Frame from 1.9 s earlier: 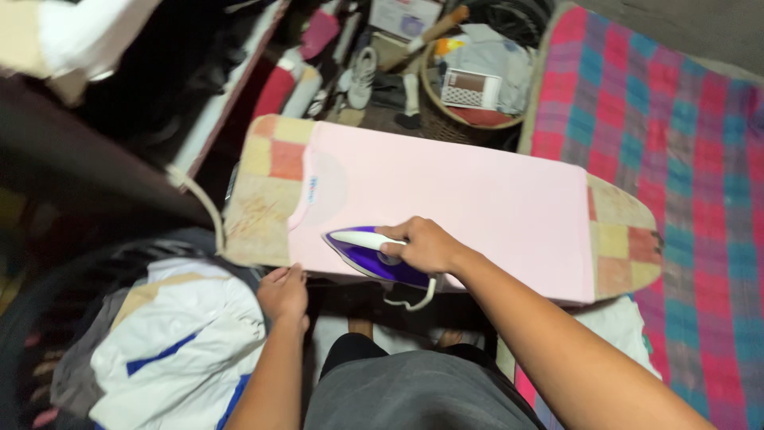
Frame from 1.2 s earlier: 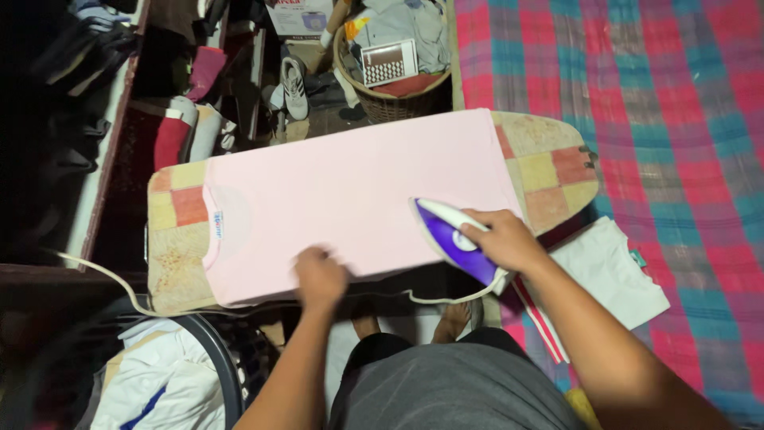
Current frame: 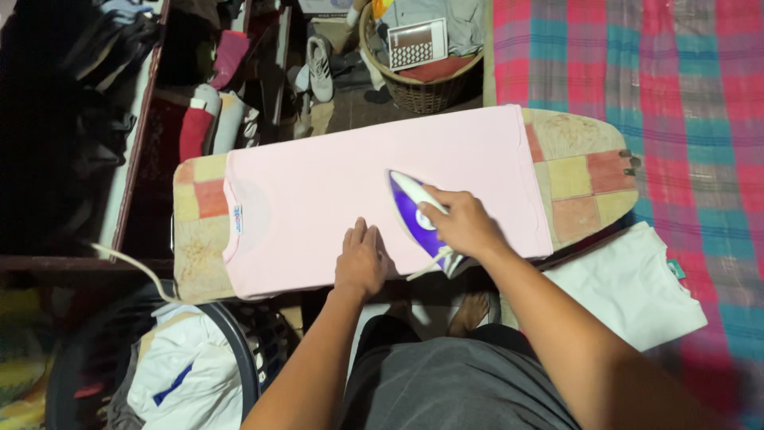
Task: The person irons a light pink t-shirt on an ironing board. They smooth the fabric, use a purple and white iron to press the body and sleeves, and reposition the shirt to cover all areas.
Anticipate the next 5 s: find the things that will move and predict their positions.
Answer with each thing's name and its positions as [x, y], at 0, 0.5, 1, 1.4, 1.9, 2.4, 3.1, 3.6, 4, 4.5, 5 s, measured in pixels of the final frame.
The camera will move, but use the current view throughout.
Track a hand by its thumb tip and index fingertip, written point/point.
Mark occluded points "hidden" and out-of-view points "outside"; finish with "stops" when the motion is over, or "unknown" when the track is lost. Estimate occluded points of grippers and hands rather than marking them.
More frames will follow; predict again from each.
purple and white iron: [424, 216] [539, 205] [413, 191] [495, 168] [456, 158] [493, 153] [454, 234] [563, 240] [503, 258] [371, 265] [282, 285]
left hand: [380, 256]/[370, 227] [374, 254]/[366, 226] [376, 245]/[371, 215] [377, 247]/[374, 217] [374, 246]/[374, 219] [370, 249]/[371, 222] [408, 266]/[390, 231] [393, 276]/[371, 248] [335, 292]/[318, 282] [276, 291]/[267, 281] [280, 292]/[270, 286]
right hand: [420, 207]/[423, 188] [545, 189]/[553, 174] [411, 179]/[415, 164] [500, 147]/[504, 135] [457, 142]/[459, 126] [494, 129]/[498, 115] [453, 222]/[454, 202] [578, 236]/[568, 209] [515, 256]/[502, 233] [378, 261]/[364, 246] [279, 281]/[271, 267]

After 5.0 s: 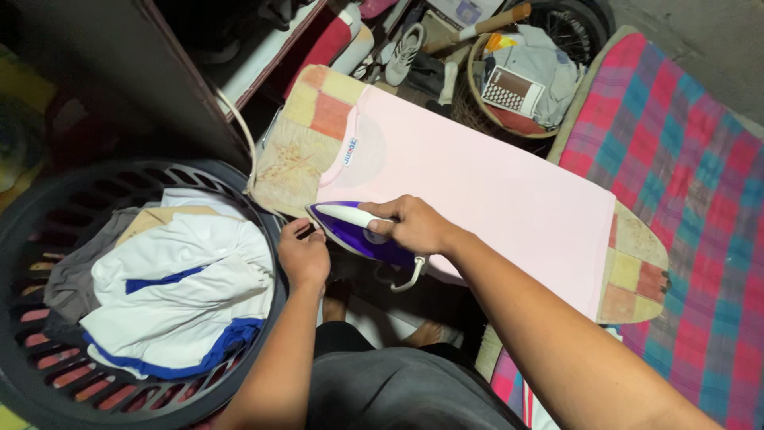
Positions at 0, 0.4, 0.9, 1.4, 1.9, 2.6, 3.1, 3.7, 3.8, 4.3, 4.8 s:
purple and white iron: [365, 231] [436, 255] [445, 253] [354, 214] [491, 276] [513, 278] [367, 221] [468, 266] [499, 280] [580, 330] [519, 263]
left hand: [317, 233]/[307, 220] [314, 225]/[305, 220] [315, 219]/[309, 225] [316, 223]/[310, 220] [311, 226]/[304, 222] [379, 246]/[374, 231] [322, 229]/[315, 219] [341, 228]/[326, 218] [374, 234]/[365, 222] [474, 294]/[481, 274] [458, 305]/[463, 266]
right hand: [372, 226]/[359, 207] [448, 253]/[435, 233] [454, 248]/[444, 232] [354, 201]/[345, 188] [500, 271]/[488, 256] [518, 272]/[506, 253] [365, 213]/[359, 197] [476, 253]/[469, 238] [509, 268]/[502, 252] [598, 323]/[593, 308] [527, 263]/[526, 242]

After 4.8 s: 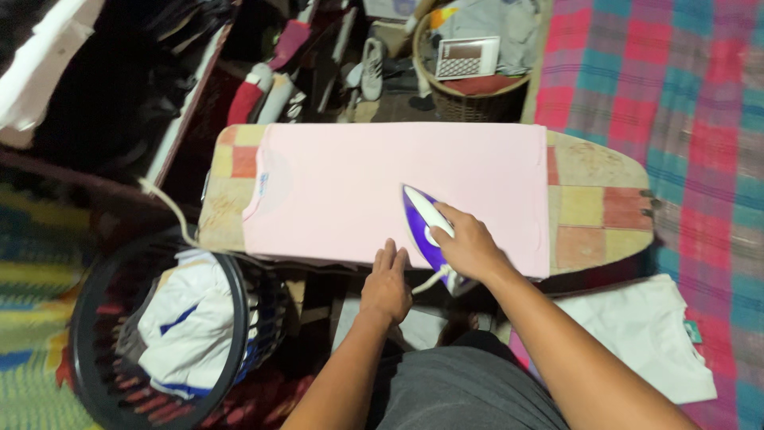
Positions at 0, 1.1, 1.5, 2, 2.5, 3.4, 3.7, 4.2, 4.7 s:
purple and white iron: [432, 232] [410, 220] [488, 208] [482, 183] [467, 160] [457, 249] [418, 255] [309, 248] [297, 245]
left hand: [404, 290]/[401, 251] [375, 245]/[379, 222] [358, 239]/[364, 214] [364, 231]/[369, 208] [359, 232]/[367, 207] [346, 278]/[333, 253] [311, 284]/[298, 260] [287, 279]/[275, 254] [285, 274]/[274, 251]
right hand: [434, 229]/[438, 207] [413, 215]/[417, 192] [496, 202]/[507, 179] [489, 174]/[501, 153] [472, 142]/[476, 126] [470, 242]/[454, 222] [422, 248]/[412, 233] [309, 237]/[303, 227] [293, 235]/[293, 224]

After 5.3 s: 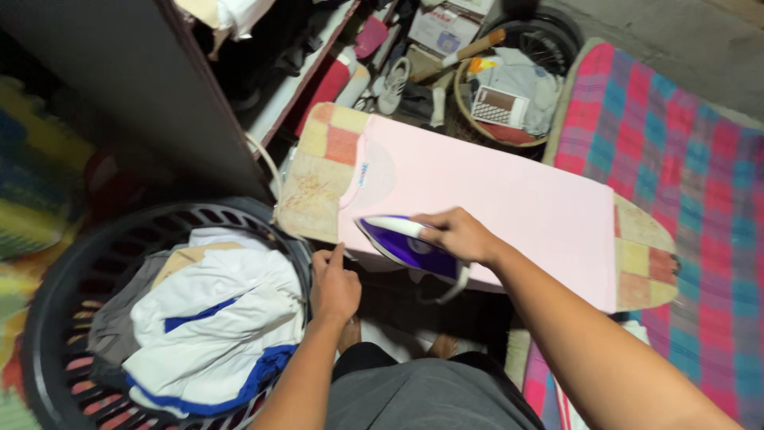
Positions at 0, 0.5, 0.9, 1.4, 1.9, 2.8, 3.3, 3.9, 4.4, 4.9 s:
purple and white iron: [412, 244] [419, 242] [503, 264] [486, 220] [429, 144] [411, 119] [483, 178] [509, 224] [448, 185] [313, 110]
left hand: [347, 272]/[342, 244] [350, 268]/[346, 243] [371, 262]/[368, 237] [374, 238]/[370, 212] [357, 172]/[354, 141] [362, 168]/[360, 144] [364, 170]/[363, 152] [493, 229]/[477, 240] [403, 229]/[401, 203] [299, 156]/[298, 132]
right hand: [423, 232]/[410, 220] [420, 229]/[408, 217] [500, 252]/[488, 240] [479, 212]/[470, 201] [426, 141]/[417, 135] [416, 116]/[407, 114] [492, 176]/[486, 171] [490, 250]/[495, 223] [448, 274]/[438, 241] [421, 294]/[422, 269]

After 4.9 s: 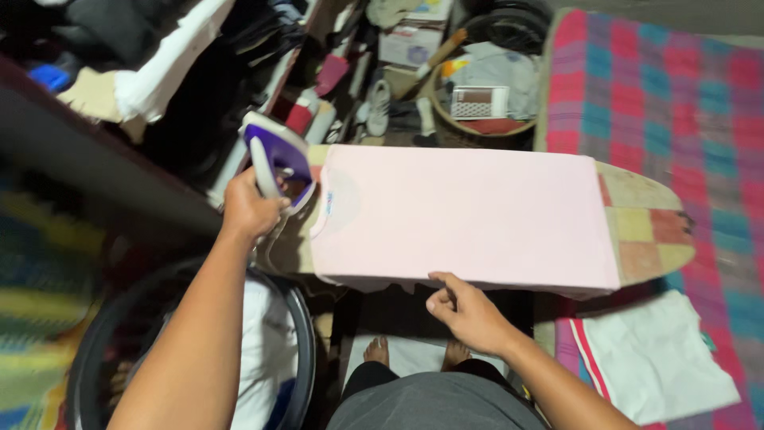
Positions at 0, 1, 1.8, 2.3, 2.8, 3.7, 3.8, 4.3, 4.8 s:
purple and white iron: [278, 165] [295, 176] stops
light pink t-shirt: [461, 217] [461, 217] [468, 204] [460, 210] [442, 207] [459, 218] [457, 220] [458, 226] [460, 212]
left hand: [289, 202]/[282, 182] [301, 255]/[283, 229] [414, 355]/[410, 334] [360, 320]/[354, 309] [338, 284]/[330, 269] [337, 299]/[345, 305] [333, 300]/[342, 307] [326, 282]/[337, 291] [327, 252]/[332, 255]
right hand: [429, 304]/[430, 277] [540, 371]/[545, 355] [569, 282]/[575, 282] [571, 310]/[571, 316] [609, 321]/[610, 321] [649, 321]/[647, 321] [650, 319]/[650, 316] [669, 298]/[664, 298] [668, 279]/[671, 283]

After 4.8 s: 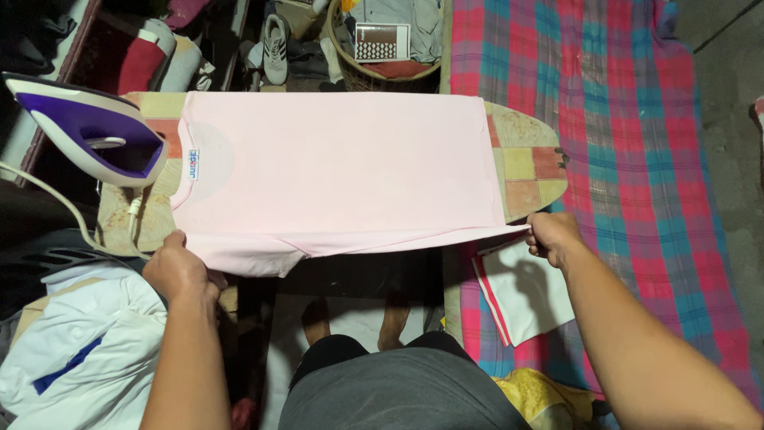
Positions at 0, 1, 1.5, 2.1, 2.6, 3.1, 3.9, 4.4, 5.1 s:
light pink t-shirt: [339, 172] [332, 166] [351, 170] [351, 170] [333, 168] [319, 165] [346, 158] stops
left hand: [180, 229]/[190, 232] [175, 203]/[186, 216] [227, 260]/[236, 265] [301, 240]/[303, 242] [251, 219]/[251, 226] [235, 187]/[240, 190] [262, 227]/[244, 216] [195, 259]/[181, 239] [149, 190]/[110, 184]
right hand: [530, 222]/[532, 226] [500, 189]/[496, 195] [499, 274]/[495, 274] [490, 296]/[488, 293] [458, 240]/[451, 229] [447, 237]/[439, 213] [431, 232]/[411, 207] [436, 240]/[415, 213] [336, 247]/[320, 216]

